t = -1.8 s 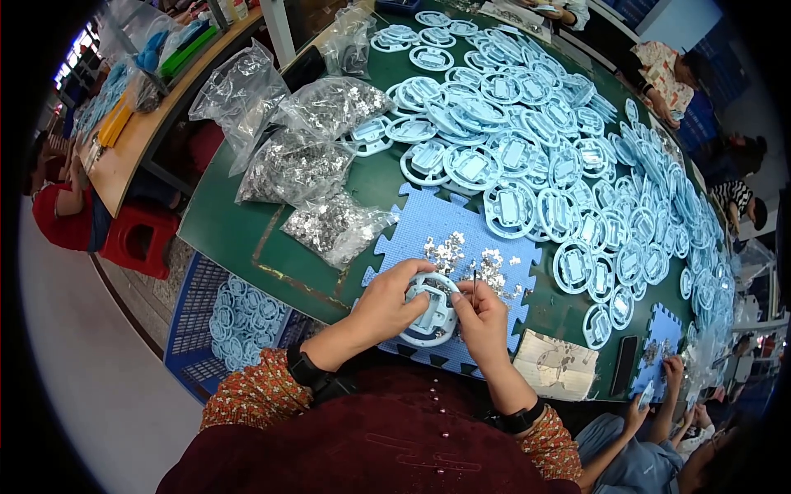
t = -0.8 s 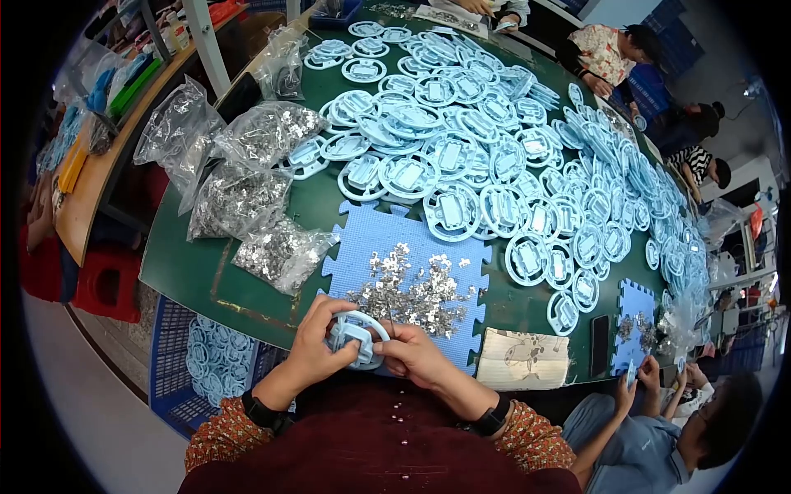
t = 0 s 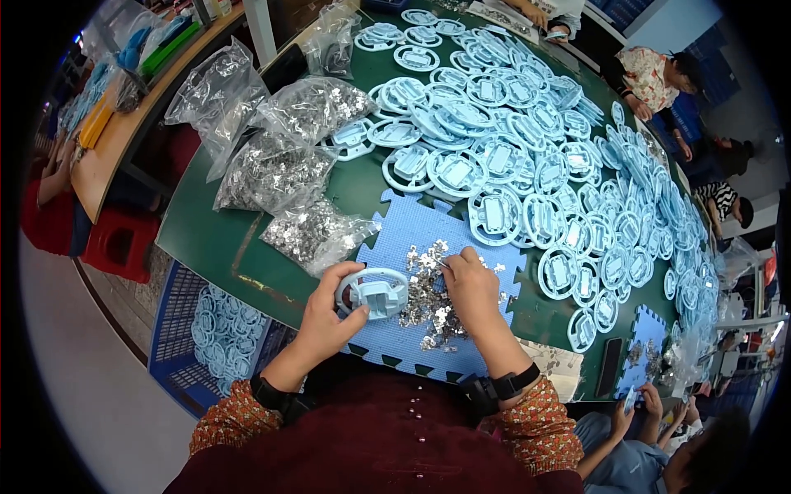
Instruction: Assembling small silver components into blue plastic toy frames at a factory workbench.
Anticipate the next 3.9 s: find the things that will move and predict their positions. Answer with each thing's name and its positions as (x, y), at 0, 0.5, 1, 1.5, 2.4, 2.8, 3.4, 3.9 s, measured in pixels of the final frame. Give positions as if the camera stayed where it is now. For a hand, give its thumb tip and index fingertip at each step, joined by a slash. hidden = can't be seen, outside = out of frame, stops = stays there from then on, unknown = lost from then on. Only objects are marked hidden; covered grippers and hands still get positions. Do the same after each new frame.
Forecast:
light blue round plastic toy frame: (373, 294) (379, 301) (377, 291) (389, 302) (400, 302) stops
thin metal pick tool: hidden (441, 324) (437, 323) (423, 349) (413, 352) (408, 350) (417, 351) hidden
left hand: (369, 307)/(357, 268) (374, 318)/(367, 278) (374, 309)/(358, 264) (385, 319)/(380, 277) (396, 320)/(395, 277) (396, 319)/(396, 276) (395, 316)/(396, 274) (405, 323)/(400, 272)
right hand: (444, 270)/(449, 264) (442, 329)/(448, 315) (436, 322)/(437, 315) (422, 333)/(421, 326) (417, 338)/(410, 328) (418, 335)/(410, 325) (422, 332)/(414, 321) (431, 320)/(435, 305)

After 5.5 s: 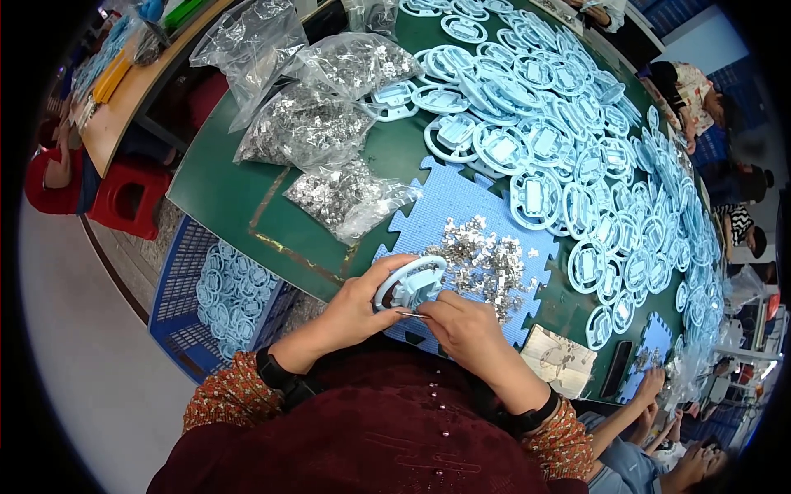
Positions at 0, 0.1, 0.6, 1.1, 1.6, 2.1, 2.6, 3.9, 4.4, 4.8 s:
thin metal pick tool: (412, 315) (408, 315) (412, 322) (412, 325) (423, 300) (425, 297) (416, 306) hidden hidden hidden
left hand: (408, 315)/(413, 259) (408, 315)/(413, 259) (400, 311)/(403, 250) (401, 312)/(403, 250) (403, 306)/(410, 246) (403, 304)/(411, 243) (404, 306)/(414, 245) (405, 315)/(404, 263) stops
right hand: (428, 320)/(426, 313) (427, 318)/(428, 315) (421, 323)/(416, 307) (425, 324)/(414, 304) (420, 309)/(418, 299) (423, 304)/(421, 294) (416, 311)/(414, 297) (445, 344)/(438, 307) stops

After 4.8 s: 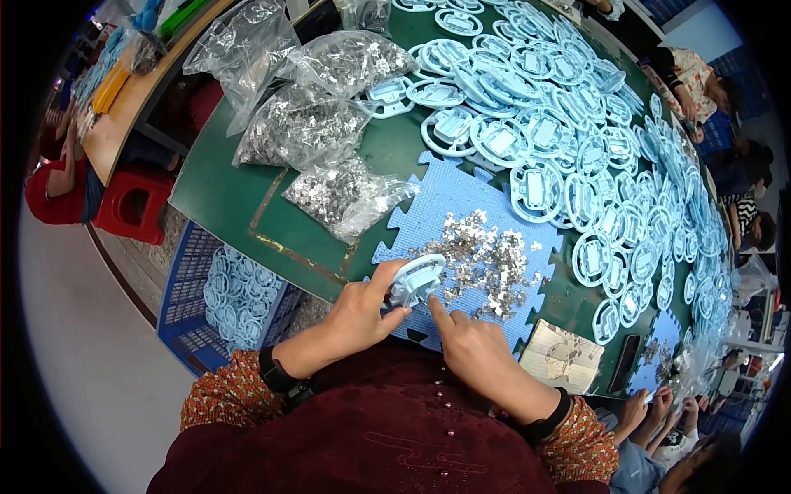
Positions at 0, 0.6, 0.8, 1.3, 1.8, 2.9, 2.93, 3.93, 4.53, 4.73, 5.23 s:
light blue round plastic toy frame: (415, 280) (405, 267) (424, 306) (455, 329) (457, 324) hidden hidden hidden hidden hidden hidden
light blue round plastic toy frame: (499, 142) (499, 142) (499, 142) (499, 142) (499, 142) (494, 134) (487, 130) (440, 272) (441, 313) (446, 315) (447, 321)
thin metal pick tool: hidden hidden (473, 313) (496, 311) hidden hidden hidden (503, 264) (486, 281) (483, 281) (474, 288)
left hand: (408, 311)/(405, 261) (404, 299)/(398, 251) (398, 318)/(402, 303) (430, 334)/(433, 332) (435, 329)/(437, 327) (482, 151)/(497, 141) (480, 145)/(492, 136) (418, 270)/(426, 252) (452, 272)/(457, 266) (464, 275)/(464, 279) (465, 284)/(468, 287)
right hand: (451, 335)/(436, 299) (451, 324)/(435, 291) (478, 330)/(476, 306) (487, 331)/(481, 305) (486, 330)/(482, 303) (529, 278)/(535, 273) (533, 273)/(539, 268) (485, 283)/(490, 273) (471, 308)/(470, 289) stops

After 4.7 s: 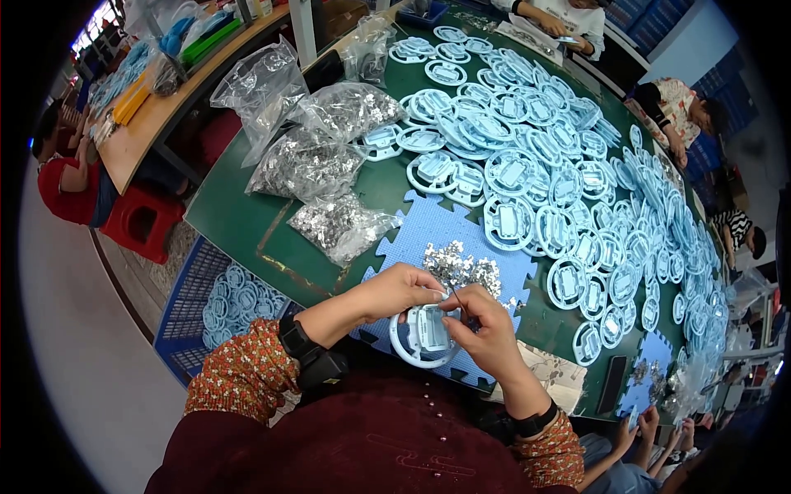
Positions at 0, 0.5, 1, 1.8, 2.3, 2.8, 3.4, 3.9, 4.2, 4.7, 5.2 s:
light blue round plastic toy frame: (425, 330) (426, 336) (428, 334) (438, 318) (443, 309) (432, 326) (399, 304) (407, 324) (419, 271) (402, 298) (404, 296)
thin metal pick tool: (457, 299) (450, 306) (457, 306) (463, 307) hidden hidden (475, 309) (457, 326) (469, 320) (442, 332) (428, 348)
left hand: (442, 296)/(444, 301) (444, 305)/(447, 309) (445, 300)/(449, 305) (445, 317)/(453, 284) (444, 308)/(453, 270) (429, 326)/(432, 294) (396, 314)/(389, 284) (401, 328)/(403, 297) (416, 283)/(410, 253) (400, 308)/(400, 278) (399, 307)/(401, 276)
right hand: (446, 323)/(446, 307) (447, 326)/(446, 311) (454, 317)/(456, 300) (457, 307)/(461, 301) (468, 300)/(464, 310) (448, 325)/(443, 323) (468, 321)/(471, 304) (458, 338)/(464, 327) (461, 322)/(466, 313) (437, 338)/(438, 331) (436, 348)/(436, 342)

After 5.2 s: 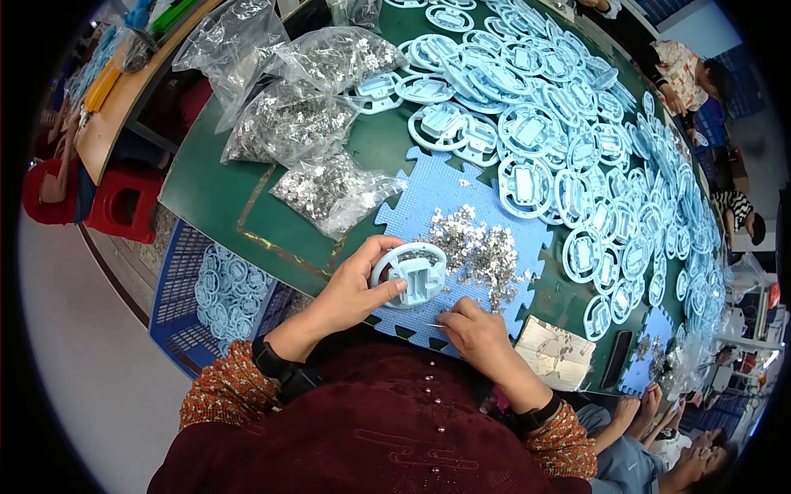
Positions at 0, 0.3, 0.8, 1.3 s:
thin metal pick tool: (435, 326) (426, 306) (423, 296) (425, 287)
left hand: (404, 284)/(404, 248) (412, 288)/(412, 247) (416, 288)/(420, 249) (417, 287)/(421, 245)
right hand: (444, 326)/(443, 319) (426, 313)/(426, 303) (425, 306)/(425, 296) (426, 302)/(426, 295)

